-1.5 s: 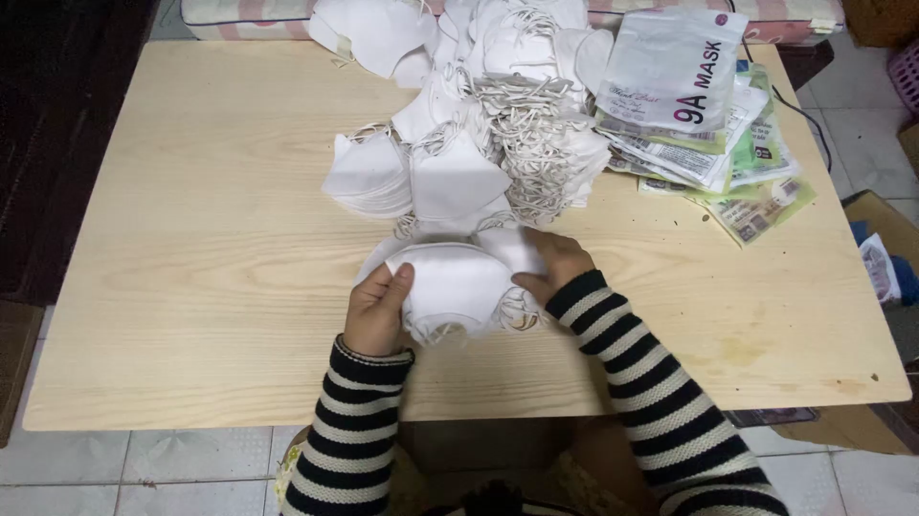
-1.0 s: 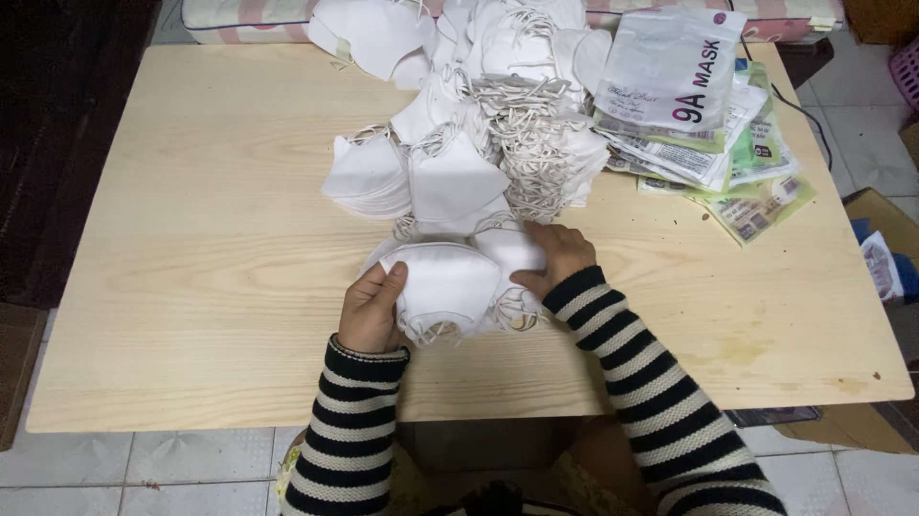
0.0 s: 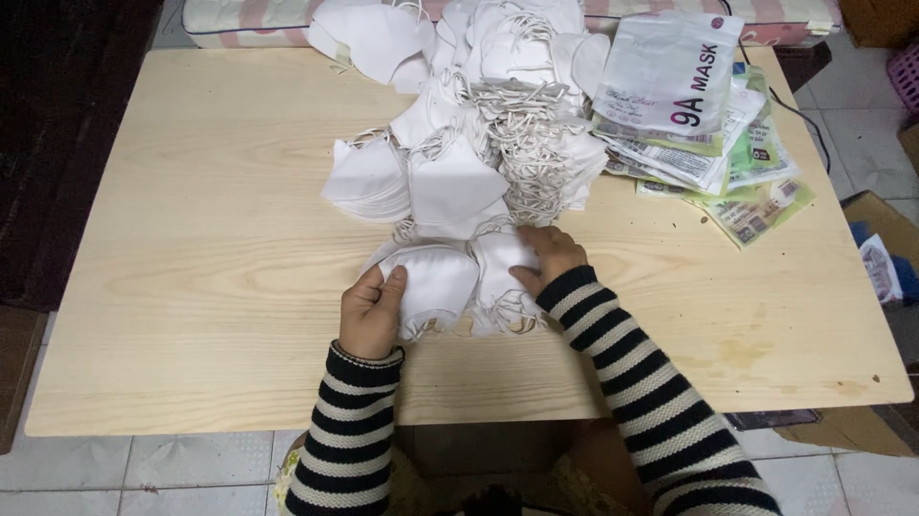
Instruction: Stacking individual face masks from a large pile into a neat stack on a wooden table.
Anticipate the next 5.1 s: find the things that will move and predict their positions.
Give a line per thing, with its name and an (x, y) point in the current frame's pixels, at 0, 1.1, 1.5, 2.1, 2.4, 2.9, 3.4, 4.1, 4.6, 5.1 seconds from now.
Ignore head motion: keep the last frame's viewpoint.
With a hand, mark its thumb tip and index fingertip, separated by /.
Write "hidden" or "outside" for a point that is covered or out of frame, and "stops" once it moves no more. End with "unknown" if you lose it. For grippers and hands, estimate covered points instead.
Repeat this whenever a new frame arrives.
neat stack of white masks: (431, 284) (473, 316) (467, 308) (422, 282) (424, 282) (467, 307) (432, 288) (431, 292) (456, 311) (423, 288)
white face mask: (505, 268) (484, 316) (473, 308) hidden hidden hidden hidden hidden hidden hidden
white face mask: hidden hidden hidden (508, 273) (512, 294) (479, 313) hidden hidden hidden hidden
white face mask: hidden hidden hidden hidden hidden hidden (508, 269) (523, 267) (479, 317) hidden
left hand: (395, 266)/(403, 259) (451, 286)/(463, 277) (449, 282)/(454, 269) (386, 263)/(388, 250) (398, 264)/(402, 252) (448, 281)/(452, 265) (398, 270)/(398, 254) (406, 280)/(422, 270) (446, 290)/(445, 283) (390, 270)/(393, 264)
right hand: (515, 269)/(522, 228) (487, 305)/(487, 296) (487, 288)/(487, 277) (518, 271)/(524, 245) (520, 267)/(525, 253) (488, 290)/(490, 281) (510, 281)/(514, 242) (536, 248)/(542, 232) (490, 296)/(490, 279) (509, 282)/(515, 235)

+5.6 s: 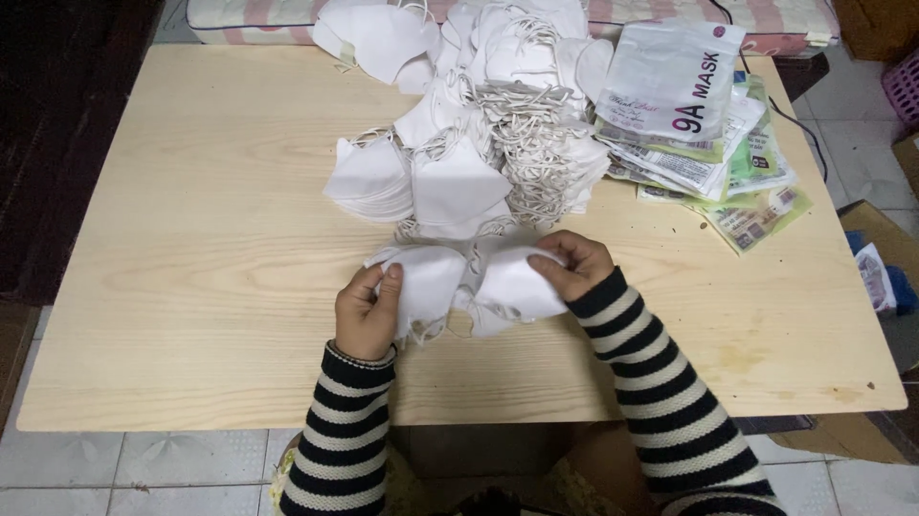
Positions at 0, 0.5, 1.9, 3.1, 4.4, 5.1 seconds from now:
neat stack of white masks: (422, 285) (468, 315) (455, 308) (400, 274) (398, 274) (391, 273)
small loose pile of white masks: (503, 298) (503, 298) (503, 298) (509, 275) (558, 254) (514, 287)
white face mask: (523, 284) (483, 320) hidden hidden hidden hidden
left hand: (397, 265)/(406, 261) (451, 293)/(460, 289) (433, 281)/(444, 272) (357, 254)/(359, 245) (353, 255)/(356, 245) (343, 257)/(348, 249)
right hand: (532, 260)/(536, 244) (489, 293)/(490, 285) (492, 294)/(495, 289) (528, 318)/(508, 257) (577, 232)/(595, 198) (531, 305)/(513, 269)

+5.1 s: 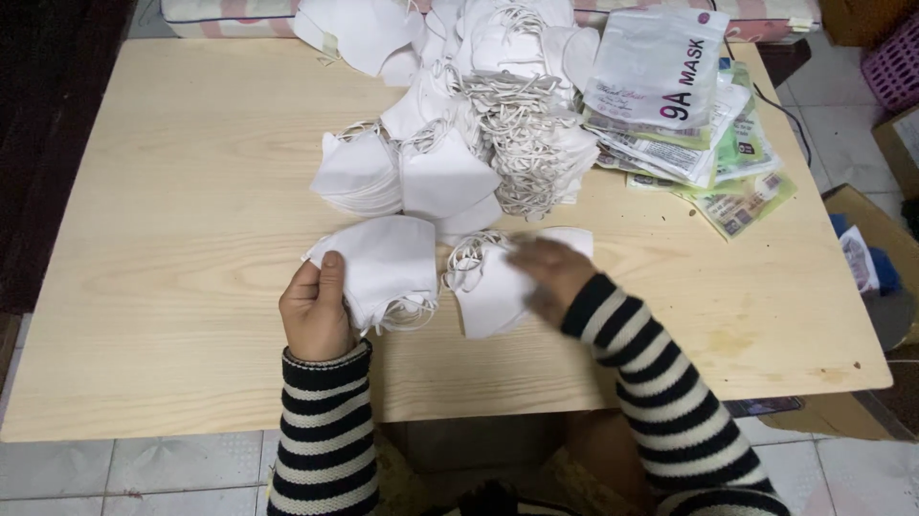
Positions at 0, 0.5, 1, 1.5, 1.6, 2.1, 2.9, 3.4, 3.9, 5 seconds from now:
neat stack of white masks: (381, 268) (387, 269) (409, 278) (460, 299) (455, 298) (469, 308) (451, 302) (447, 299) (460, 305) (447, 299)
small loose pile of white masks: (505, 278) (510, 253) (546, 258) (530, 269) stops
white face mask: hidden hidden hidden hidden (524, 261) (484, 311) hidden hidden hidden hidden
white face mask: hidden hidden hidden hidden hidden hidden (521, 261) (525, 267) (472, 305) hidden
left hand: (332, 253)/(336, 245) (338, 250)/(343, 241) (366, 256)/(372, 246) (428, 267)/(434, 261) (424, 267)/(431, 262) (443, 276)/(454, 273) (417, 272)/(426, 261) (419, 271)/(426, 264) (437, 279)/(444, 269) (421, 268)/(425, 260)
right hand: (523, 297)/(505, 261) (507, 288)/(490, 259) (547, 249)/(559, 204) (530, 271)/(543, 239) (531, 271)/(539, 247) (496, 282)/(500, 265) (525, 273)/(540, 220) (534, 253)/(542, 240) (494, 281)/(499, 276) (528, 266)/(542, 236)

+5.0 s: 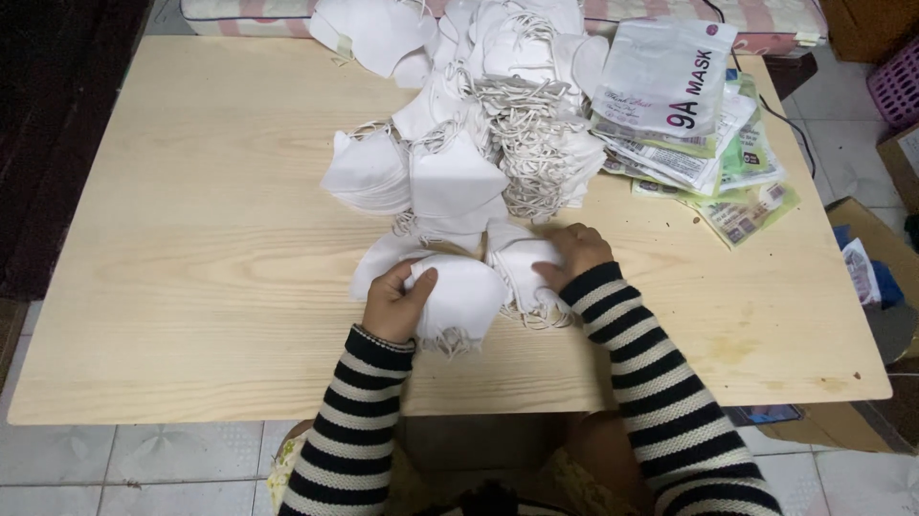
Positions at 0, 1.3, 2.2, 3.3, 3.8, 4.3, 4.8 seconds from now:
neat stack of white masks: (457, 298) (466, 302) (452, 300) (453, 296) (449, 303) (468, 312) (452, 274)
white face mask: hidden (529, 261) (507, 292) hidden hidden hidden hidden
white face mask: hidden hidden hidden (527, 270) (497, 301) (476, 309) hidden
left hand: (432, 266)/(435, 259) (442, 272)/(444, 260) (436, 279)/(449, 267) (419, 267)/(425, 266) (431, 268)/(438, 266) (443, 277)/(445, 273) (417, 248)/(418, 245)
right hand: (536, 269)/(550, 239) (531, 275)/(535, 228) (519, 268)/(525, 255) (543, 256)/(546, 240) (516, 270)/(520, 259) (493, 272)/(497, 265) (527, 273)/(538, 233)

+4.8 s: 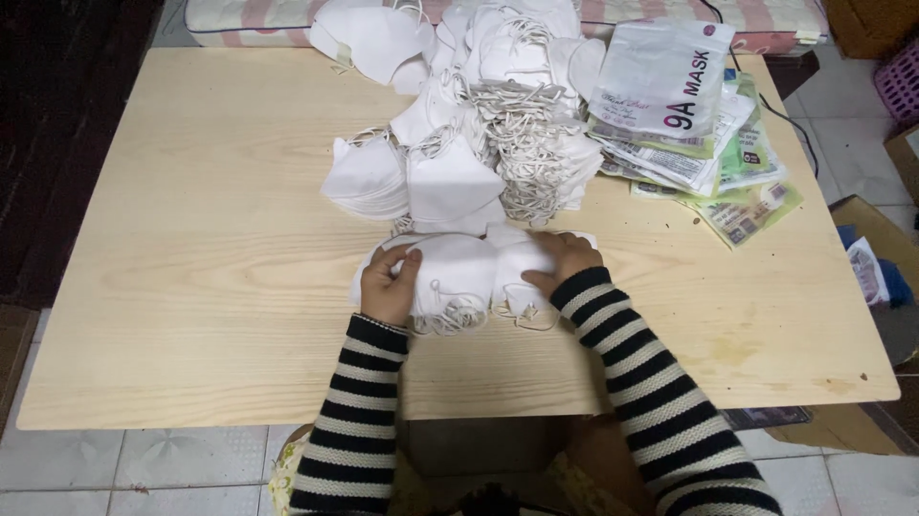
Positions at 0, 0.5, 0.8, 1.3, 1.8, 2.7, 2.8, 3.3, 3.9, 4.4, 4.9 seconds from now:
neat stack of white masks: (451, 278) (444, 273) (455, 290) (470, 288) (450, 286) (460, 285) (460, 285) (422, 273) (430, 278) (439, 280) (438, 281)
white face mask: (528, 265) (552, 256) (497, 297) (478, 287) hidden hidden hidden hidden hidden hidden hidden
white face mask: hidden hidden hidden hidden (536, 264) (469, 282) (469, 282) hidden hidden hidden hidden
left hand: (416, 252)/(417, 249) (404, 254)/(410, 243) (437, 266)/(448, 249) (430, 256)/(444, 248) (396, 256)/(405, 246) (408, 261)/(417, 246) (412, 263)/(422, 248) (369, 252)/(374, 241) (385, 253)/(391, 242) (394, 255)/(397, 242) (395, 257)/(399, 243)
right hand: (526, 275)/(537, 235) (586, 227)/(594, 219) (521, 271)/(528, 260) (539, 240)/(537, 232) (568, 260)/(577, 236) (489, 278)/(502, 276) (487, 281)/(499, 276) (521, 268)/(535, 229) (558, 240)/(557, 234) (539, 265)/(551, 242) (550, 259)/(552, 247)

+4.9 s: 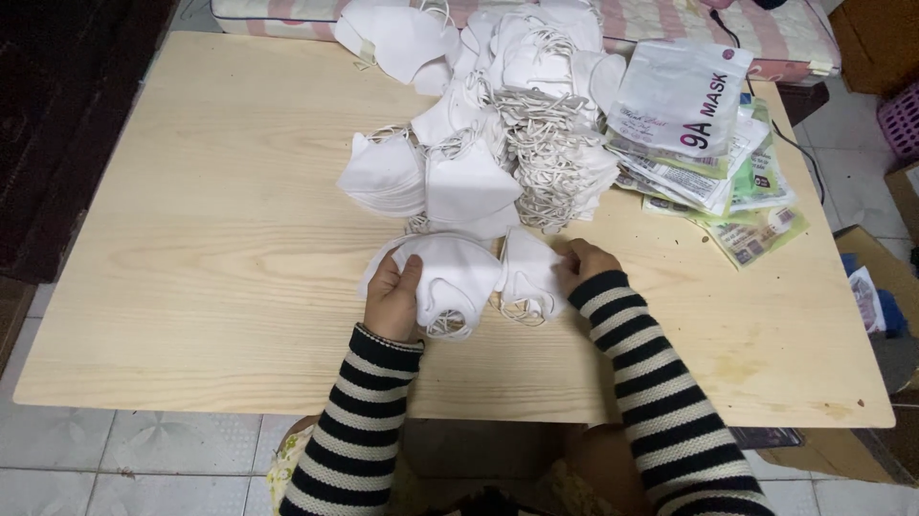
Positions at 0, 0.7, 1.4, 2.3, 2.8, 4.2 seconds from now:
neat stack of white masks: (452, 280) (456, 280) (452, 280) (457, 281) (409, 275) (456, 300)
white face mask: (533, 268) (532, 269) (544, 262) (465, 278) hidden hidden
left hand: (411, 253)/(416, 240) (417, 255)/(424, 242) (417, 255)/(424, 240) (420, 251)/(427, 243) (376, 258)/(373, 242) (433, 276)/(436, 261)
right hand: (561, 267)/(563, 255) (559, 263)/(564, 256) (572, 246)/(581, 236) (537, 277)/(549, 245) (488, 244)/(502, 200) (485, 293)/(486, 269)

